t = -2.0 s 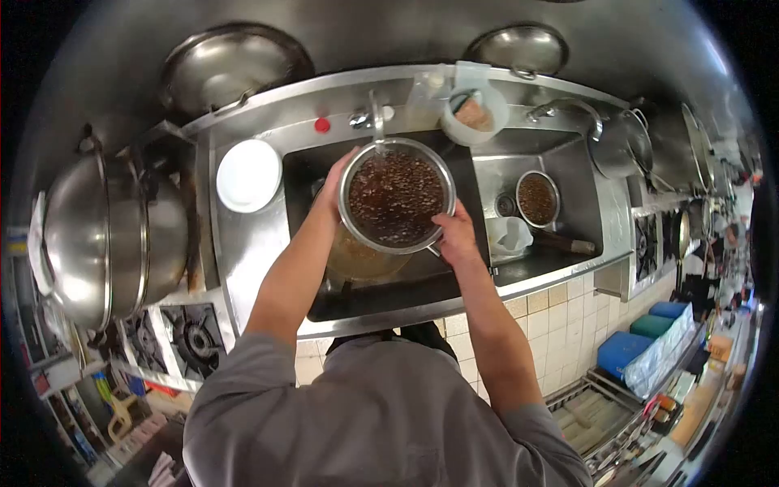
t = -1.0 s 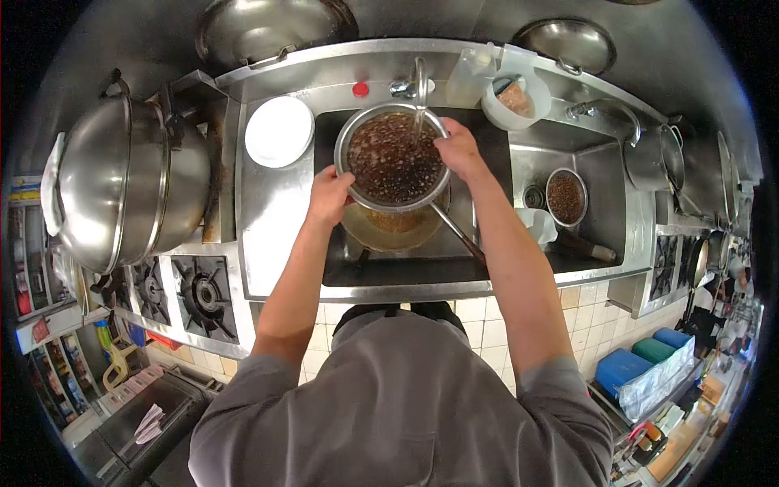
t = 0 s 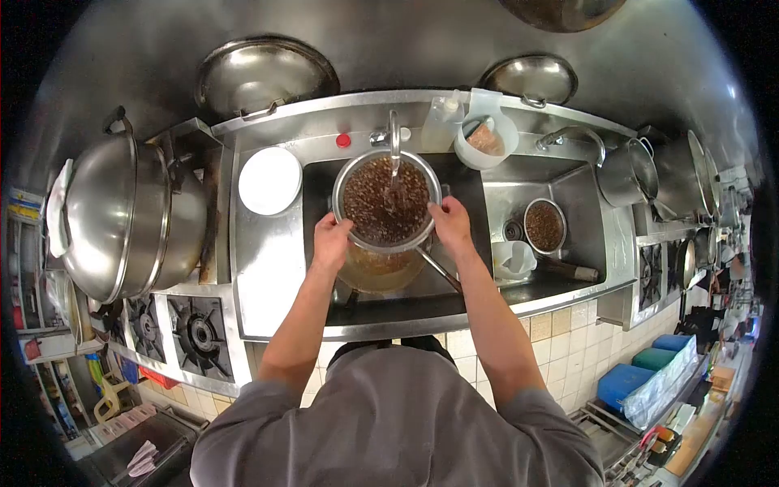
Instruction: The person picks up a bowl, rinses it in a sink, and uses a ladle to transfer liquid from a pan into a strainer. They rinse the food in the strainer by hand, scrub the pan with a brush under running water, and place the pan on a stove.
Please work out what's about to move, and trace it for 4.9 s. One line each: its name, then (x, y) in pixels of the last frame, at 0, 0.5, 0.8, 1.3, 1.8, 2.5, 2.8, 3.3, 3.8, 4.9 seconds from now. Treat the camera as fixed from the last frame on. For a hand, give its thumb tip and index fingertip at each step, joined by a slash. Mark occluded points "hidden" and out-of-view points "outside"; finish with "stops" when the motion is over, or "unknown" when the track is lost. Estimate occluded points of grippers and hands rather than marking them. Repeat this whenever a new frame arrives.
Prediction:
steel bowl of brown beans: (387, 201) (393, 216) (398, 213) (406, 215) (394, 220) (395, 219) (392, 203) (387, 204) (364, 199) (381, 197)
left hand: (350, 222)/(351, 218) (348, 228)/(349, 222) (351, 225)/(348, 213) (350, 220)/(346, 210) (344, 227)/(341, 217) (345, 218)/(343, 214) (348, 197)/(347, 190) (350, 223)/(353, 218) (342, 227)/(343, 223) (354, 226)/(356, 218)
right hand: (430, 205)/(434, 214) (433, 234)/(431, 234) (434, 230)/(432, 225) (441, 237)/(437, 238) (432, 242)/(431, 246) (427, 242)/(425, 235) (425, 227)/(424, 220) (427, 205)/(431, 207) (396, 171)/(395, 164) (361, 202)/(361, 196)

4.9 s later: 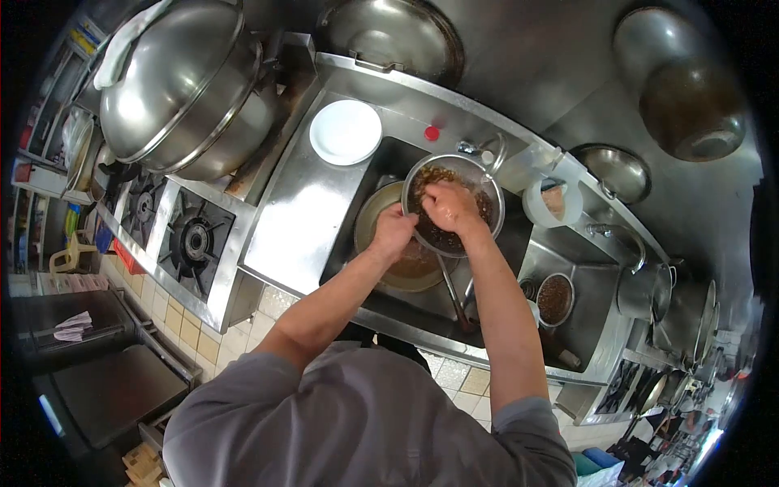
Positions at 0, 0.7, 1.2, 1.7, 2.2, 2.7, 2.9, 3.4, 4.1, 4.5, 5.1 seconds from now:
steel bowl of brown beans: (453, 205) (457, 197) (455, 206) (463, 219) (456, 209) (446, 218) (441, 214) (456, 216) (459, 214) (460, 211) (456, 207)
left hand: (415, 217)/(420, 210) (418, 207)/(420, 201) (455, 234)/(484, 218) (479, 211)/(489, 206) (463, 228)/(466, 220) (408, 216)/(410, 211) (404, 225)/(406, 219) (417, 225)/(421, 220) (419, 223)/(422, 218) (421, 219)/(425, 213) (418, 219)/(418, 216)
right hand: (434, 199)/(434, 194) (484, 226)/(486, 219) (483, 236)/(484, 230) (489, 247)/(492, 239) (483, 239)/(488, 233) (485, 207)/(489, 204) (482, 187)/(487, 181) (431, 205)/(430, 205) (450, 220)/(445, 203) (443, 202)/(439, 200) (450, 216)/(446, 204)

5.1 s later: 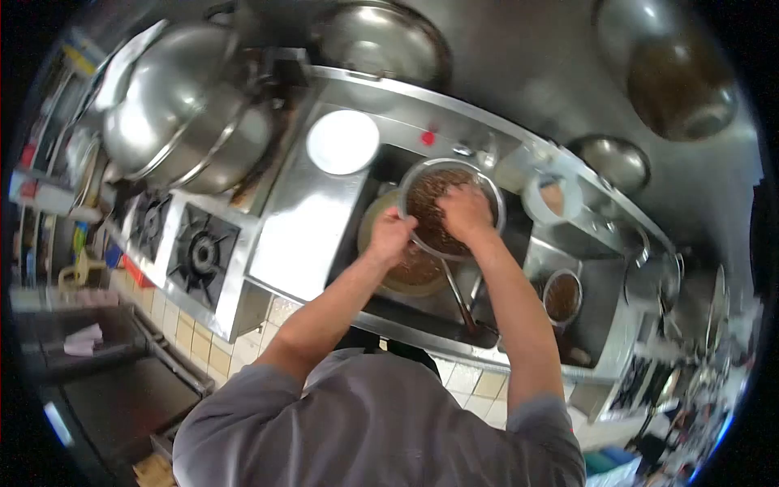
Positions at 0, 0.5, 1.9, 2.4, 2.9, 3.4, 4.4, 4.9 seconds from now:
steel bowl of brown beans: (452, 208) (450, 213) (450, 214) (457, 220) (468, 219) (466, 210) (456, 204) (453, 204)
left hand: (415, 222)/(414, 219) (418, 220)/(421, 216) (416, 225)/(419, 219) (418, 228)/(421, 222) (429, 225)/(431, 221) (425, 218)/(428, 213) (420, 216)/(421, 211) (418, 215)/(421, 208)
right hand: (447, 217)/(442, 206) (422, 205)/(425, 198) (460, 197)/(460, 188) (444, 238)/(445, 237) (456, 215)/(461, 195) (431, 199)/(433, 198) (466, 198)/(475, 193) (463, 178)/(466, 174)

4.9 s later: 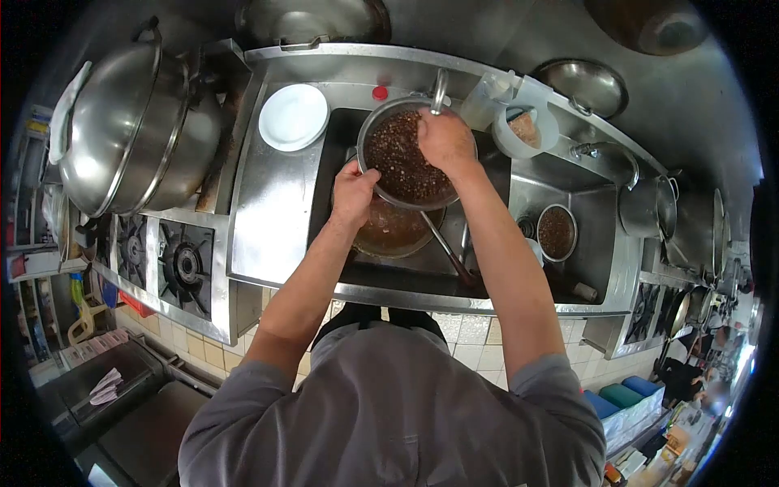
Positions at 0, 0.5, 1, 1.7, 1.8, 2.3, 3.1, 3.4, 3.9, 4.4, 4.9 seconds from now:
steel bowl of brown beans: (414, 153) (416, 161) (423, 162) (420, 153) (420, 152) (431, 155) (427, 147) (411, 142) (405, 147) (443, 164) (468, 164)
left hand: (378, 172)/(380, 164) (377, 177)/(378, 170) (382, 178)/(383, 174) (382, 175)/(383, 162) (382, 174)/(383, 162) (388, 171)/(387, 167) (391, 169)/(390, 161) (375, 167)/(374, 158) (367, 173)/(367, 164) (399, 143)/(424, 141) (448, 119)/(475, 136)
right hand: (418, 124)/(422, 119) (411, 189)/(411, 189) (403, 155)/(407, 149) (410, 169)/(405, 163) (416, 158)/(413, 154) (403, 171)/(402, 161) (426, 128)/(424, 129) (473, 149)/(480, 141) (434, 178)/(441, 155) (437, 212)/(457, 199) (466, 209)/(493, 193)

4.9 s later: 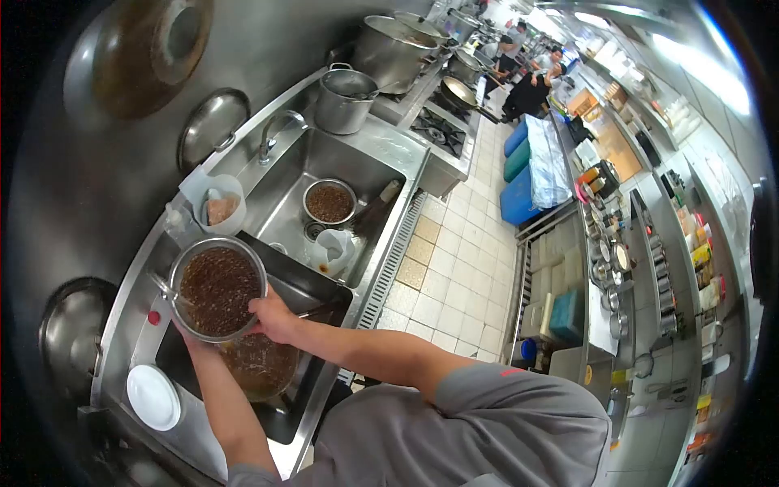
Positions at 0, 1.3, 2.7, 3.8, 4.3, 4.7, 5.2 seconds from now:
steel bowl of brown beans: (218, 289) (341, 245) (403, 140) stops
long steel ladle with wooden handle: (306, 314) (306, 314) (306, 314) (306, 314) (281, 320) hidden hidden
left hand: (179, 291)/(198, 273) (220, 347)/(224, 345) (197, 283)/(201, 289) (222, 315)/(226, 317) (321, 316)/(321, 308) (264, 287)/(258, 292) (169, 309)/(172, 304)
right hand: (249, 308)/(248, 276) (381, 236)/(367, 221) (478, 287)/(479, 289) (420, 222)/(418, 214) (505, 373)/(505, 377) (404, 296)/(399, 291) (176, 329)/(172, 321)

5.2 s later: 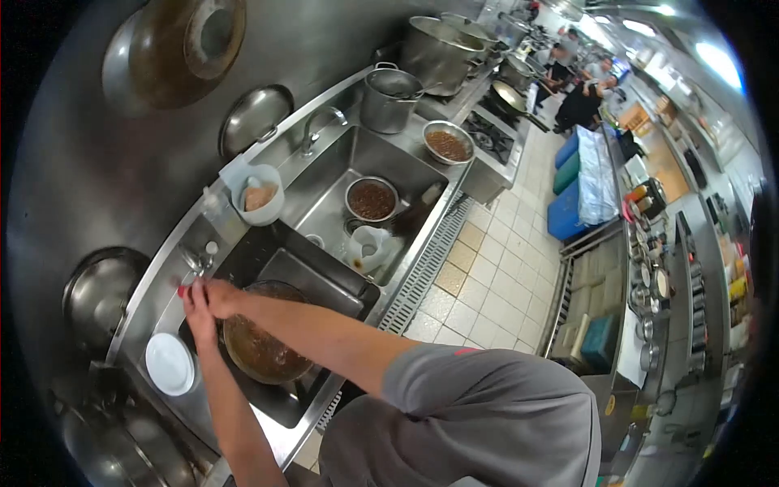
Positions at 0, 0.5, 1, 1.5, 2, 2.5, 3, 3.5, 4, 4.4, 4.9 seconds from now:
long steel ladle with wooden handle: hidden hidden (307, 315) (343, 304) (326, 305) (309, 316) (313, 293) (326, 295) (342, 305) (313, 313) (315, 316)
left hand: (195, 284)/(199, 280) (272, 328)/(268, 326) (239, 295)/(242, 295) (256, 286)/(260, 282) (232, 277)/(234, 272) (247, 289)/(249, 282) (238, 278)/(239, 269) (242, 283)/(242, 275) (237, 279)/(238, 271) (240, 279)/(238, 270) (244, 279)/(239, 274)
right hand: (199, 303)/(197, 295) (239, 332)/(243, 333) (337, 333)/(326, 323) (401, 304)/(366, 297) (370, 331)/(366, 330) (375, 336)/(359, 329) (383, 313)/(361, 297) (382, 308)/(363, 291) (390, 328)/(381, 321) (378, 329)/(358, 326) (374, 333)/(354, 327)

